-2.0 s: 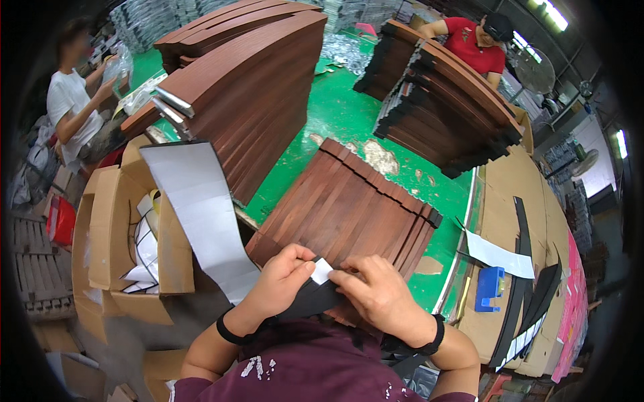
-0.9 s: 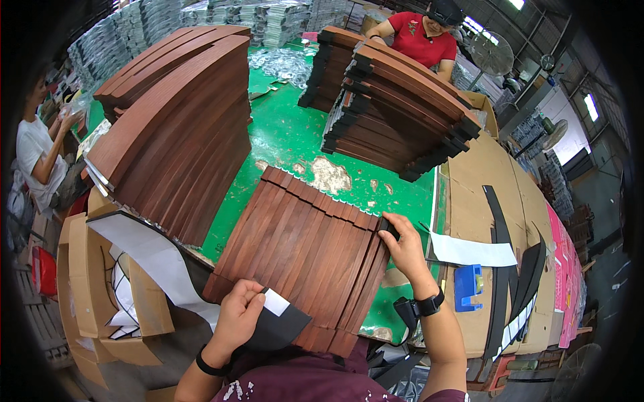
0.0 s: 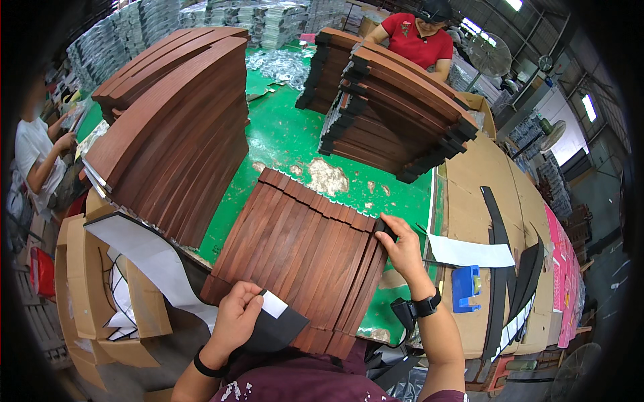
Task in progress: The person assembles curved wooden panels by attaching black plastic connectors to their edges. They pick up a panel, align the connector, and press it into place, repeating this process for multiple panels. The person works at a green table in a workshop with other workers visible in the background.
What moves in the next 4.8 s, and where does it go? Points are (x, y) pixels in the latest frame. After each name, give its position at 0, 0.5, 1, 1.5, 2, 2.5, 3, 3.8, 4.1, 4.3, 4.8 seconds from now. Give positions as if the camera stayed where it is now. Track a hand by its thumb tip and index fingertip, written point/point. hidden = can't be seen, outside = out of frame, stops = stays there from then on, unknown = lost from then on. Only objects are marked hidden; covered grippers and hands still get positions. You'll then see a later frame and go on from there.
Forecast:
right hand: (377, 235)/(382, 215) (377, 236)/(382, 213) (374, 241)/(387, 209) (386, 243)/(395, 217) (383, 236)/(391, 220) (381, 237)/(389, 219) (383, 238)/(387, 220) (383, 237)/(388, 217) (382, 237)/(389, 214) (381, 238)/(386, 218) (380, 237)/(386, 220)

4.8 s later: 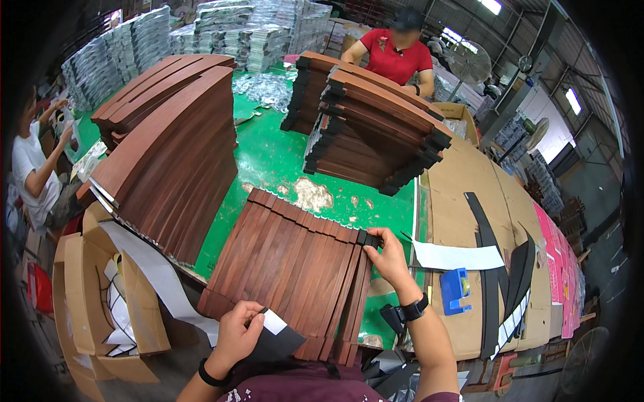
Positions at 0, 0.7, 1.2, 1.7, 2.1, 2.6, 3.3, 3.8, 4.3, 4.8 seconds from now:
long black adhesive pad sheet with white backing: (273, 342) (271, 342) (273, 341) (274, 342) (274, 342) (269, 338) (276, 342) (281, 334) (285, 341) (287, 341)
small black adhesive pad: hidden hidden hidden hidden hidden hidden (294, 326) (329, 292) (362, 237) (359, 237)
right hand: (365, 248)/(369, 232) (365, 249)/(365, 226) (365, 252)/(377, 223) (366, 249)/(371, 231) (364, 250)/(370, 228) (366, 247)/(369, 225) (304, 330)/(294, 319) (325, 300)/(334, 280) (357, 245)/(359, 226) (354, 245)/(356, 227)

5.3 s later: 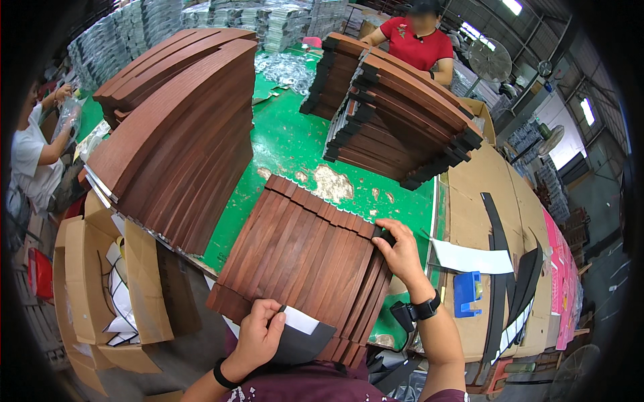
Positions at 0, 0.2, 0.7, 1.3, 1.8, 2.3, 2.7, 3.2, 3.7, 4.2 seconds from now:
long black adhesive pad sheet with white backing: (301, 340) (300, 340) (301, 341) (299, 338) (293, 333) (290, 338) (291, 333) (334, 350) (338, 355) (339, 355)
small black adhesive pad: hidden hidden hidden hidden hidden (314, 332) (319, 323) (393, 223) (381, 236) (377, 234)
left hand: (282, 315)/(276, 308) (281, 315)/(276, 309) (282, 316)/(276, 309) (282, 311)/(279, 305) (274, 305)/(275, 302) (271, 305)/(285, 306) (268, 298)/(279, 298) (324, 339)/(320, 327) (335, 343)/(340, 321) (335, 343)/(334, 329)
right hand: (374, 241)/(378, 223) (374, 241)/(378, 223) (373, 241)/(375, 223) (381, 241)/(379, 221) (368, 272)/(361, 254) (327, 333)/(314, 323) (331, 329)/(325, 323) (384, 229)/(393, 215) (375, 244)/(375, 224) (370, 242)/(371, 220)

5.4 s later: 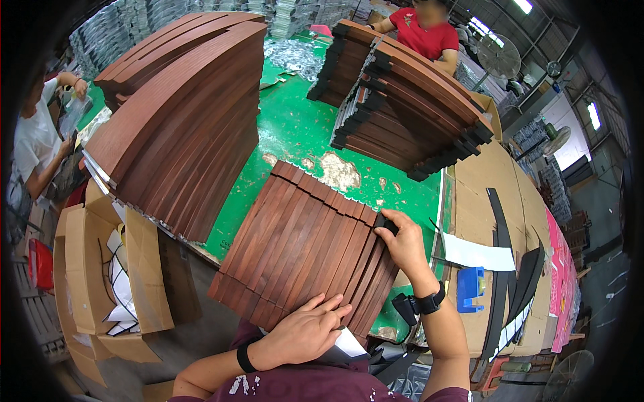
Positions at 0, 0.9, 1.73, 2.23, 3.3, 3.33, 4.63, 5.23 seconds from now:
long black adhesive pad sheet with white backing: (342, 348) (342, 347) (313, 325) (304, 327) stops
small black adhesive pad: hidden hidden hidden (350, 325) (394, 223) (391, 223) (378, 220) (377, 219)
left hand: (339, 334)/(335, 324) (338, 332)/(339, 314) (299, 290)/(296, 287) (278, 283)/(289, 287) (285, 299)/(279, 297) (285, 300)/(280, 297) stops
right hand: (378, 230)/(384, 212) (375, 231)/(382, 209) (370, 269)/(367, 248) (339, 321)/(336, 301) (378, 225)/(394, 211) (376, 225)/(390, 209) (371, 228)/(376, 208) (369, 228)/(375, 210)

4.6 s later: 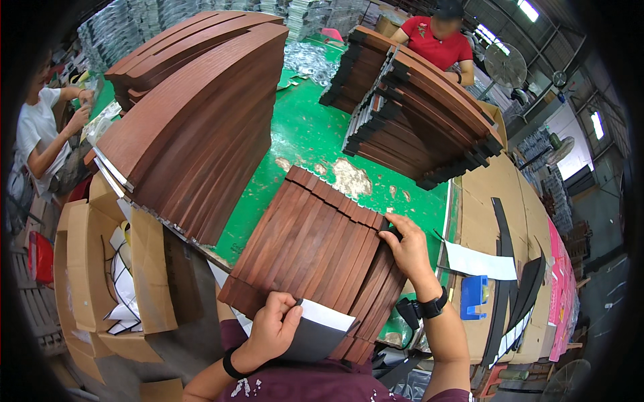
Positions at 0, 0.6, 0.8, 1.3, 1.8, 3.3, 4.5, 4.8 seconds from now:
long black adhesive pad sheet with white backing: (317, 333) (318, 332) (318, 333) (308, 329) (296, 338) (316, 335) stops
small black adhesive pad: hidden hidden hidden hidden (301, 324) (400, 212) (385, 225) (384, 224)
left hand: (297, 308)/(291, 303) (297, 310)/(290, 304) (297, 309)/(290, 303) (286, 296)/(284, 294) (298, 298)/(301, 291) (302, 309)/(298, 299) stops
right hand: (381, 235)/(386, 216) (379, 235)/(386, 217) (379, 235)/(385, 216) (387, 241)/(391, 214) (310, 338)/(305, 316) (391, 223)/(400, 204) (376, 232)/(383, 214) (377, 231)/(384, 215)

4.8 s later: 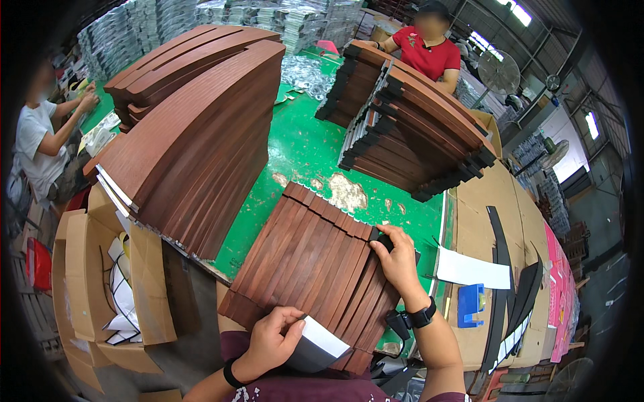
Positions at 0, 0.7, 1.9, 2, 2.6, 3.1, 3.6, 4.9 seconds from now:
long black adhesive pad sheet with white backing: (317, 348) (317, 346) (316, 347) (313, 344) (297, 346) (318, 342) (328, 357) (323, 343)
small black adhesive pad: hidden hidden hidden hidden (303, 339) (345, 324) (376, 237) (371, 238)
left hand: (300, 323)/(297, 314) (302, 323)/(298, 312) (303, 321)/(299, 309) (300, 318)/(297, 304) (293, 307)/(299, 310) (303, 314)/(298, 312) (328, 335)/(318, 331) (303, 323)/(297, 322)
right hand: (373, 244)/(379, 228) (370, 246)/(378, 224) (371, 244)/(379, 220) (376, 244)/(386, 213) (310, 350)/(305, 337) (332, 327)/(339, 321) (369, 242)/(372, 223) (372, 245)/(373, 223)

